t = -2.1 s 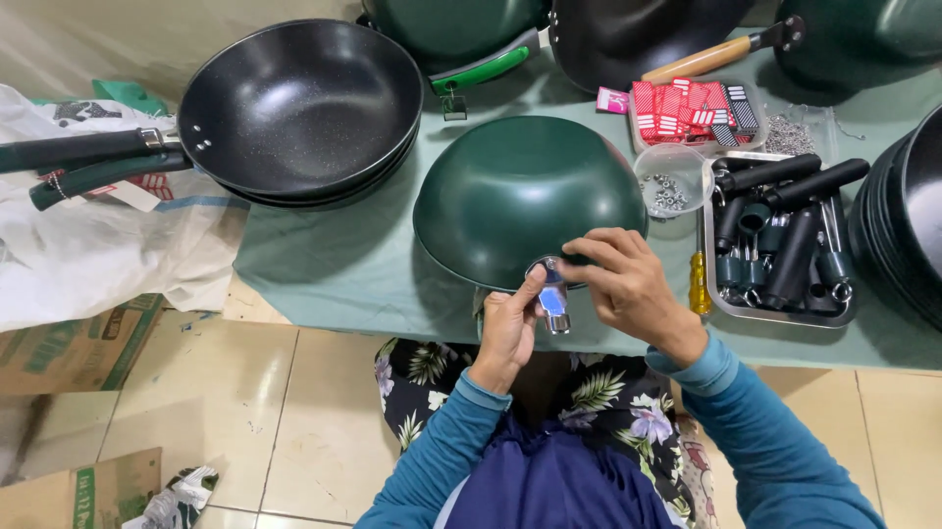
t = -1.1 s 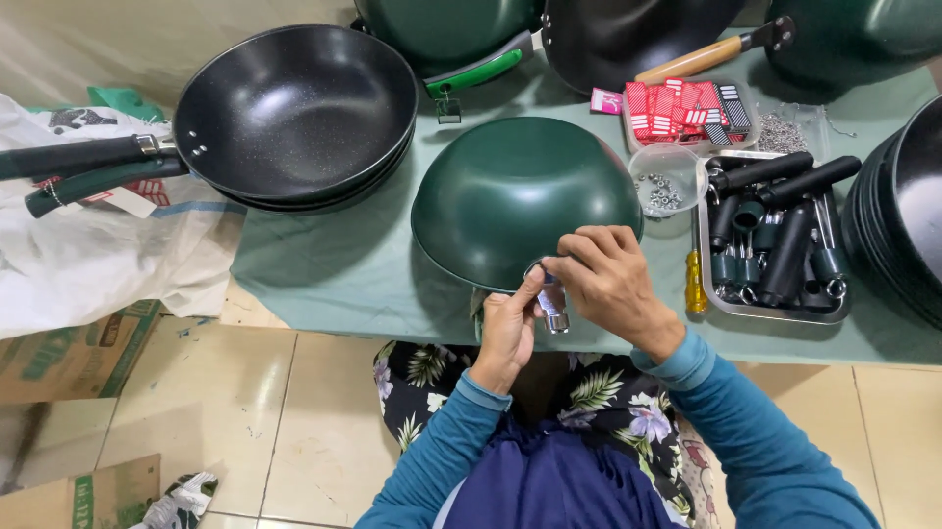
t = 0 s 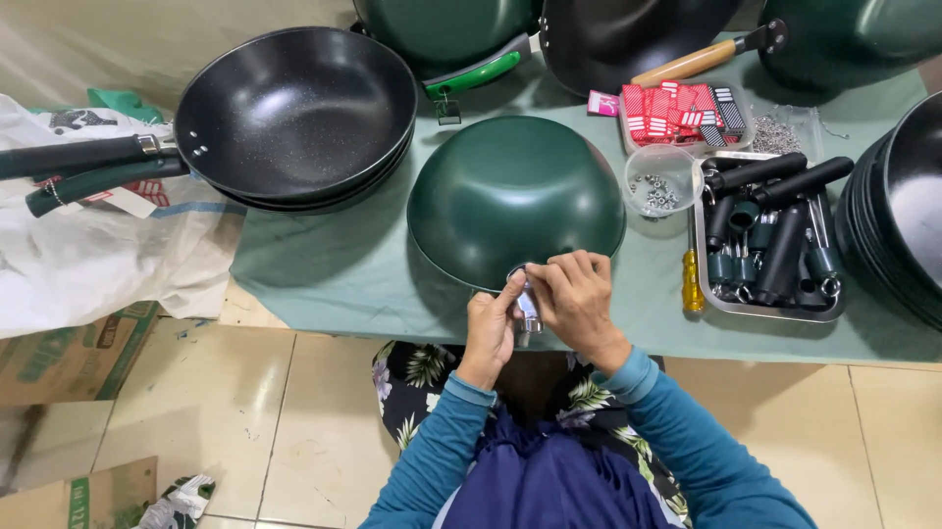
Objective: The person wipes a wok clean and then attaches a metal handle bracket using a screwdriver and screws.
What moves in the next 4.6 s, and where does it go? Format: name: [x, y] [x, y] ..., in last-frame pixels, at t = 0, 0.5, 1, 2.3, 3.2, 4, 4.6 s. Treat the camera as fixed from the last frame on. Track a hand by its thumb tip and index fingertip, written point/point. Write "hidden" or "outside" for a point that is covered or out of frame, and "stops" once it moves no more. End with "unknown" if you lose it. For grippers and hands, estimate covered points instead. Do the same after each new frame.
green wok without handle: [517, 203] [511, 208] [514, 215] [513, 225] stops
small silver screw: hidden hidden hidden hidden hidden [714, 227] [678, 233]
left hand: [522, 279]/[521, 285] [513, 284]/[504, 285] [519, 292]/[504, 292] [645, 202]/[657, 194] [643, 177]/[640, 176] [653, 182]/[652, 177] [635, 216]/[628, 214]
right hand: [529, 270]/[531, 267] [530, 314]/[547, 313] [552, 312]/[561, 321] [685, 196]/[685, 195] [663, 178]/[662, 183] [712, 237]/[713, 230] [686, 242]/[678, 231]

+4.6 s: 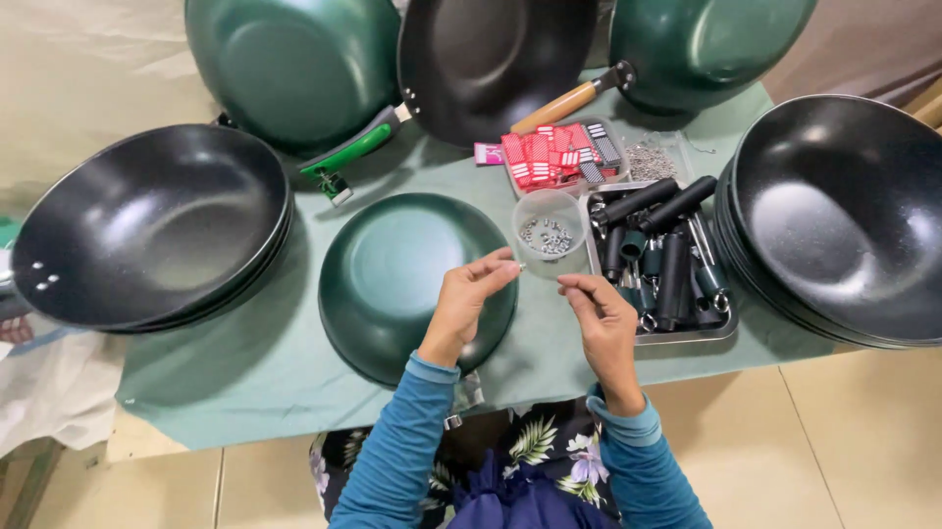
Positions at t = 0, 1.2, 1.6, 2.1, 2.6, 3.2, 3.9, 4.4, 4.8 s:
green wok without handle: [417, 288] [417, 288] [417, 288] [407, 277] stops
chrome handle bracket: hidden [441, 396] [441, 396] [440, 384] [447, 370] stops
small silver screw: [558, 282] [456, 356] [479, 371] [485, 376] hidden hidden hidden hidden hidden
left hand: [519, 269]/[515, 265] [404, 392]/[411, 379] [380, 398]/[384, 389] [396, 380]/[369, 375] [435, 363]/[378, 339] [419, 350]/[397, 335] [419, 348]/[397, 334] [422, 349]/[405, 333] [426, 353]/[409, 334]
right hand: [567, 290]/[557, 281] [456, 359]/[458, 352] [483, 366]/[483, 362] [491, 371]/[486, 371] [478, 354]/[475, 356] [452, 343]/[448, 333] [452, 344]/[453, 323] [459, 358]/[459, 347] [465, 361]/[462, 349]

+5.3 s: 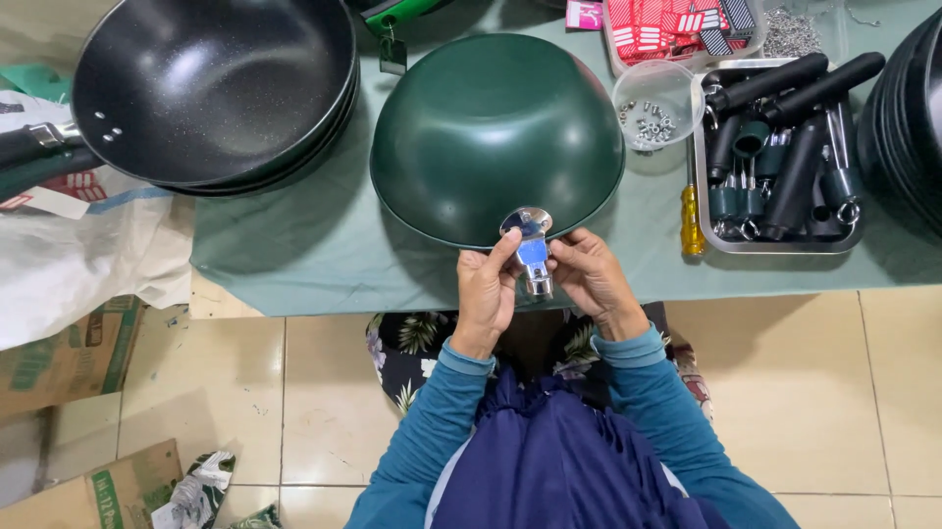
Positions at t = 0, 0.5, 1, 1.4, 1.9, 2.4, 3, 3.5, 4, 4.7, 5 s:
left hand: [524, 225]/[512, 207] [514, 232]/[507, 219] [519, 232]/[514, 228] [517, 231]/[514, 229] [519, 237]/[515, 232] [519, 233]/[515, 227] [516, 233]/[513, 230] [516, 233]/[512, 222] [512, 232]/[503, 208] stops
right hand: [552, 246]/[552, 229] [577, 231]/[578, 221] [567, 232]/[566, 214] [551, 228]/[549, 214] [537, 223]/[553, 217] [533, 225]/[550, 216] [536, 228]/[550, 211] [532, 225]/[546, 219] [535, 228]/[535, 215] [590, 238]/[548, 226] [588, 241]/[544, 236]

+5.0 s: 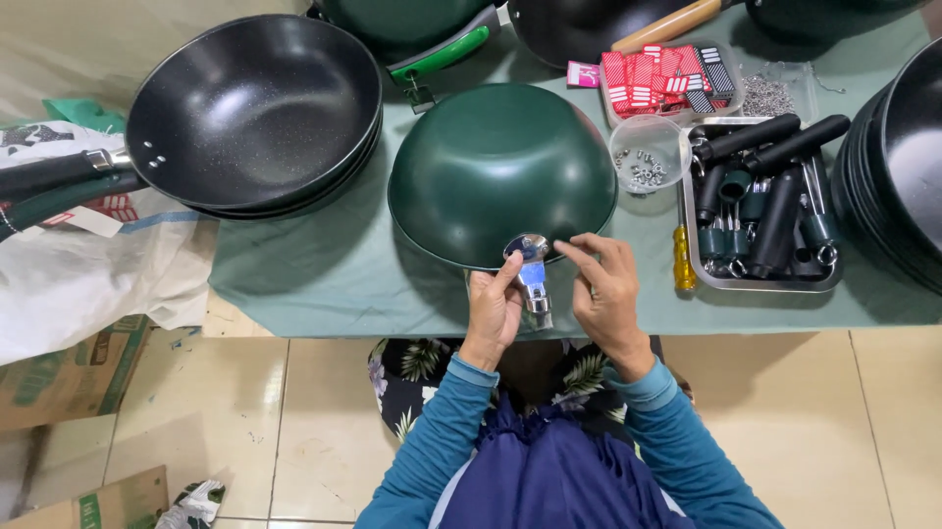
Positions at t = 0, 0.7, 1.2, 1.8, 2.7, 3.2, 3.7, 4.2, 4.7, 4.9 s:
green wok without handle: [502, 176] [504, 178] [501, 176] [501, 176] [499, 188] [511, 197] stops
chrome handle bracket: [531, 273] [535, 276] [534, 276] [533, 277] [518, 291] [529, 295] stops
left hand: [518, 258]/[511, 239] [520, 261]/[511, 242] [521, 261]/[506, 239] [520, 261]/[508, 246] [510, 296]/[499, 282] [514, 276]/[506, 248] [648, 178]/[653, 174] [634, 160]/[635, 158] [623, 162]/[620, 160] [623, 161]/[619, 158]
right hand: [591, 265]/[551, 258] [545, 251]/[546, 250] [541, 252]/[551, 246] [542, 252]/[550, 254] [528, 277]/[535, 275] [550, 271]/[555, 269] [692, 177]/[694, 175] [670, 152]/[666, 163] [658, 153]/[653, 164] [658, 151]/[652, 165]

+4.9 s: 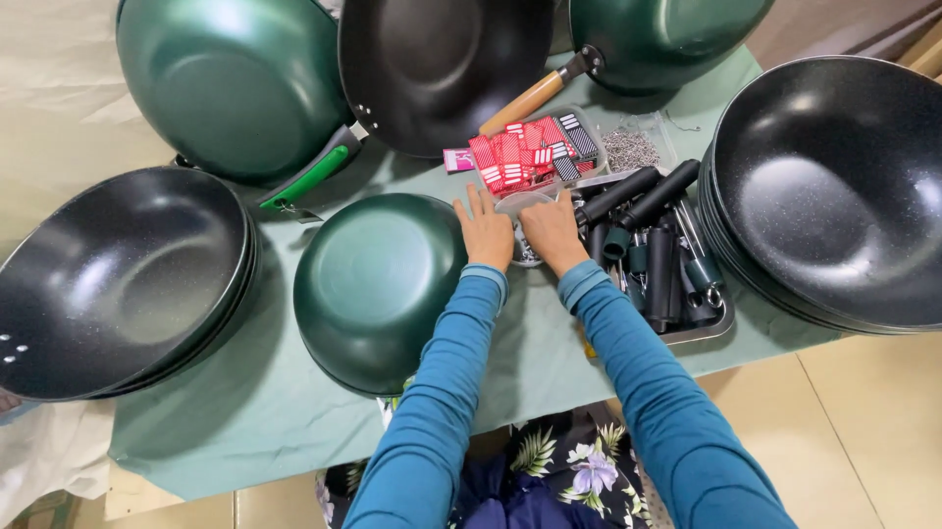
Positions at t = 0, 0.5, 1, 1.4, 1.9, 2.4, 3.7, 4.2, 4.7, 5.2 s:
green wok without handle: [383, 292] [383, 292] [383, 292] [383, 292] [383, 292] [383, 292] [383, 292] [368, 286] [365, 301] [364, 303]
small silver screw: hidden hidden [534, 218] [558, 232] [566, 270] [567, 286] [444, 398] [458, 398] hidden hidden
left hand: [499, 227]/[496, 223] [495, 228]/[492, 221] [497, 229]/[493, 222] [524, 227]/[516, 224] [528, 229]/[523, 221] [537, 261]/[530, 255] [364, 398]/[375, 396] [380, 392]/[349, 384] [386, 403]/[338, 390] [379, 402]/[330, 397]
right hand: [529, 212]/[528, 225] [526, 220]/[526, 225] [539, 219]/[546, 214] [562, 240]/[567, 231] [567, 278]/[570, 268] [563, 294]/[566, 286] [440, 401]/[445, 392] [456, 402]/[461, 396] [410, 394]/[416, 383] [417, 396]/[418, 361]

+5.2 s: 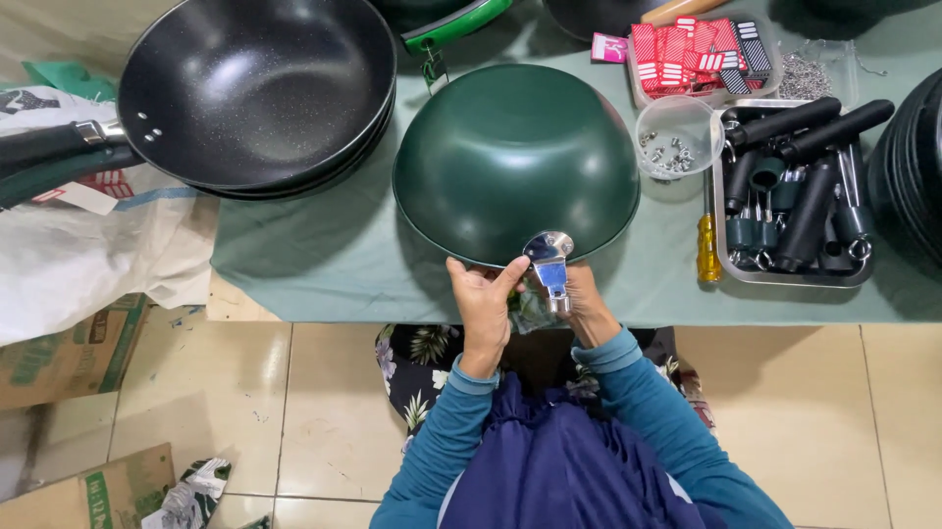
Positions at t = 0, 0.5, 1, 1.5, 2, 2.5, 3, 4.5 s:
left hand: [526, 257]/[476, 244] [527, 258]/[496, 247] stops
right hand: [534, 273]/[536, 242] [540, 280]/[542, 243] [545, 276]/[545, 260] [593, 268]/[591, 258] [569, 268]/[564, 255] [526, 254]/[519, 252] [525, 253]/[528, 254] [521, 248]/[518, 252]

